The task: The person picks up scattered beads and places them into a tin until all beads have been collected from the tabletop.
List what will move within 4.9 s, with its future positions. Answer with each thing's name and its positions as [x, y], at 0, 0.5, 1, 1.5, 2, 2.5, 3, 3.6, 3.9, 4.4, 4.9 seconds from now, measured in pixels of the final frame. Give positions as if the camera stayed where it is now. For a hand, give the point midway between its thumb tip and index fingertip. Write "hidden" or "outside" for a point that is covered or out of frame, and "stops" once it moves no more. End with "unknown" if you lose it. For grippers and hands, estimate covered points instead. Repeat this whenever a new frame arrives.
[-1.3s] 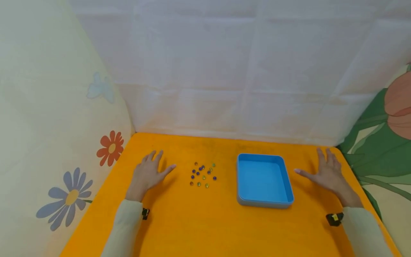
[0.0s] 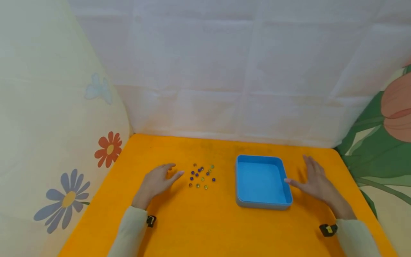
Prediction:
left hand: [172, 169] [175, 172] [175, 174] [176, 174] [178, 174] [181, 177] [184, 184] [184, 188] stops
right hand: [289, 168] [282, 173] [277, 181] [274, 183] [272, 183] [270, 183] unknown

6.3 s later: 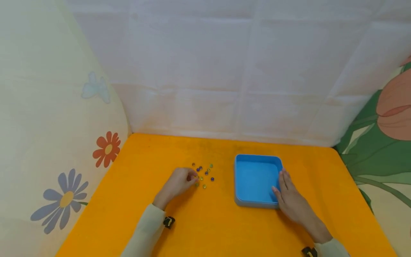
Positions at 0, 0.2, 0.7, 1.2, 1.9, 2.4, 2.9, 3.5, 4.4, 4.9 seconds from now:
brownish glass bead: [197, 178] [201, 175] [210, 172] [220, 168] [235, 165] [246, 165] [253, 163] [262, 163] [268, 163] [271, 162]
left hand: [191, 180] [196, 178] [203, 175] [214, 170] [229, 166] [240, 166] [246, 164] [254, 164] [260, 163] [263, 162]

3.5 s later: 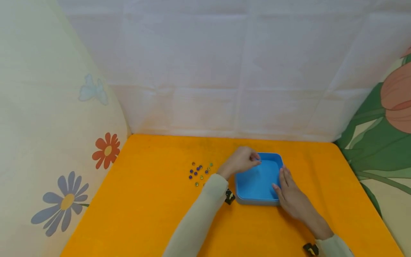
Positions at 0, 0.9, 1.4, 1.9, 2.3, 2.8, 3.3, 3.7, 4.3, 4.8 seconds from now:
brownish glass bead: [260, 161] [266, 161] [269, 161] [268, 161] [267, 179] stops
left hand: [254, 162] [260, 161] [263, 160] [262, 161] [263, 162] [260, 161] [241, 157] [222, 161] [198, 172] [191, 182]

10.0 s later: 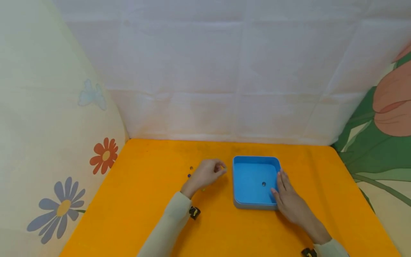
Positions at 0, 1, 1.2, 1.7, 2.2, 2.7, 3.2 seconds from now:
green glass bead: [225, 169] [246, 164] [249, 164] [256, 164] [262, 162] [266, 162] [265, 171]
left hand: [220, 170] [241, 165] [244, 165] [251, 165] [256, 163] [260, 162] [260, 163]

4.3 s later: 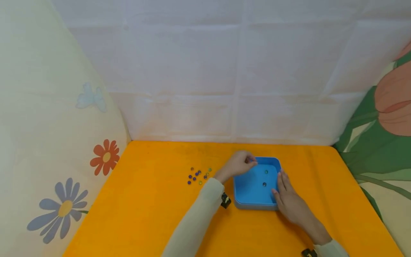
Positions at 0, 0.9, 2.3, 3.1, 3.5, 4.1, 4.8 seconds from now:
left hand: [250, 163] [204, 165] [181, 184] [182, 184] [183, 184] [183, 185] [187, 184]

